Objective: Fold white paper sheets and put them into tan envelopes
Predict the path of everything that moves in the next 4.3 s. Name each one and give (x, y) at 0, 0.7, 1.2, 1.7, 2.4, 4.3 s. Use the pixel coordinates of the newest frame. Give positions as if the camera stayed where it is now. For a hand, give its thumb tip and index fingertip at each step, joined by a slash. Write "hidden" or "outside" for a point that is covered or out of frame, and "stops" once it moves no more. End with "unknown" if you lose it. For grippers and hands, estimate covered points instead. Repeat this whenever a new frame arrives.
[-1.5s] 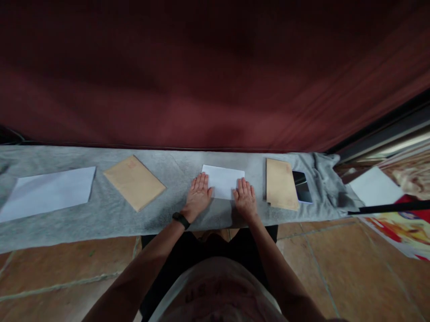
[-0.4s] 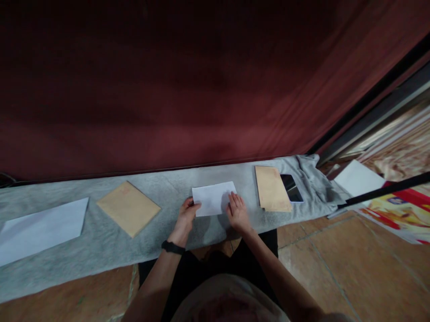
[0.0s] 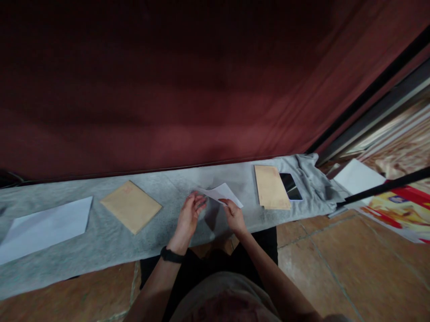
folded white paper sheet: (221, 194) (223, 187) (217, 203) (217, 204) (218, 197) (220, 201)
left hand: (195, 197)/(199, 194) (206, 188)/(204, 192) (208, 196)/(205, 197) (200, 199)/(200, 199) (204, 201)/(202, 191) (206, 203)/(197, 188)
right hand: (225, 207)/(217, 202) (241, 190)/(238, 190) (238, 202)/(234, 192) (233, 214)/(226, 208) (232, 204)/(233, 195) unknown

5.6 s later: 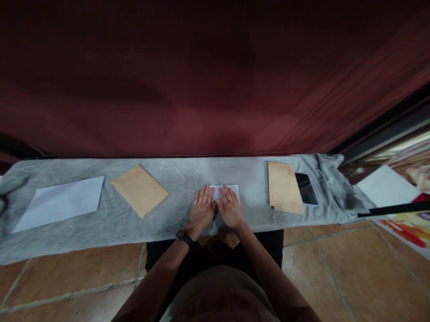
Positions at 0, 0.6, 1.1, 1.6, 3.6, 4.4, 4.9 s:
folded white paper sheet: (222, 193) (220, 198) (223, 197) (223, 197) (223, 197) (223, 197) (236, 190)
tan envelope: (140, 190) (138, 189) (175, 200) (187, 216) (207, 217) (180, 208) (180, 208)
left hand: (214, 203)/(212, 190) (159, 209)/(156, 200) (192, 218)/(196, 215) (202, 237)/(203, 204) (210, 233)/(215, 204) (185, 222)/(182, 194) (186, 223)/(181, 195)
right hand: (220, 202)/(220, 191) (225, 204)/(229, 191) (206, 207)/(200, 204) (212, 227)/(207, 224) unknown

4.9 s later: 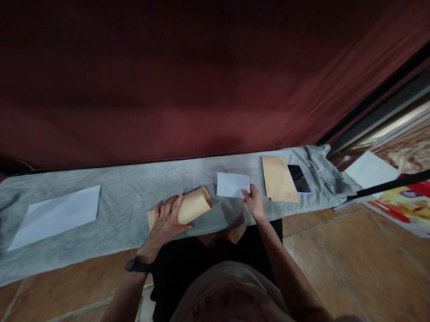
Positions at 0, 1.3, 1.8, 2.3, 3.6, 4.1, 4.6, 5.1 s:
folded white paper sheet: (233, 185) (224, 196) (227, 197) hidden hidden hidden hidden hidden
tan envelope: (181, 208) hidden (199, 204) (209, 189) stops
right hand: (241, 190)/(242, 191) (221, 204)/(219, 209) (225, 203)/(226, 201) (222, 203)/(220, 204) (229, 211)/(221, 205) (218, 195)/(215, 186) (223, 203)/(217, 196) (224, 212)/(219, 209)

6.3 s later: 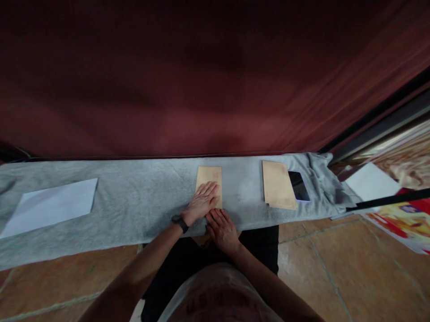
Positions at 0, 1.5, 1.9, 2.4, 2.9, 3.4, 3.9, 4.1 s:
tan envelope: (209, 188) (222, 189) (223, 189) (223, 191) (223, 187) (222, 190) stops
left hand: (216, 198)/(219, 187) (214, 208)/(210, 195) (217, 204)/(219, 196) (232, 182)/(232, 173) (230, 205)/(236, 194) (223, 221)/(227, 207) unknown
right hand: (209, 228)/(205, 215) (223, 214)/(216, 219) (223, 224)/(220, 209) (229, 221)/(223, 212) (233, 217)/(229, 211) (235, 211)/(233, 203) stops

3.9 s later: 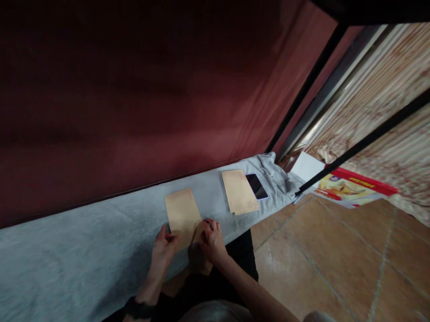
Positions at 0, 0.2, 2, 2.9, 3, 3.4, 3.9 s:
tan envelope: (184, 218) (184, 220) (241, 191) (237, 195) stops
smartphone in lavender case: (257, 186) (257, 186) (266, 186) (166, 229) (167, 228) (170, 229) (173, 221)
right hand: (204, 237)/(200, 225) (205, 236)/(201, 225) (274, 185)/(273, 190) (182, 223)/(176, 218) (182, 222)/(177, 217) (184, 222)/(180, 217) (187, 221)/(181, 220)

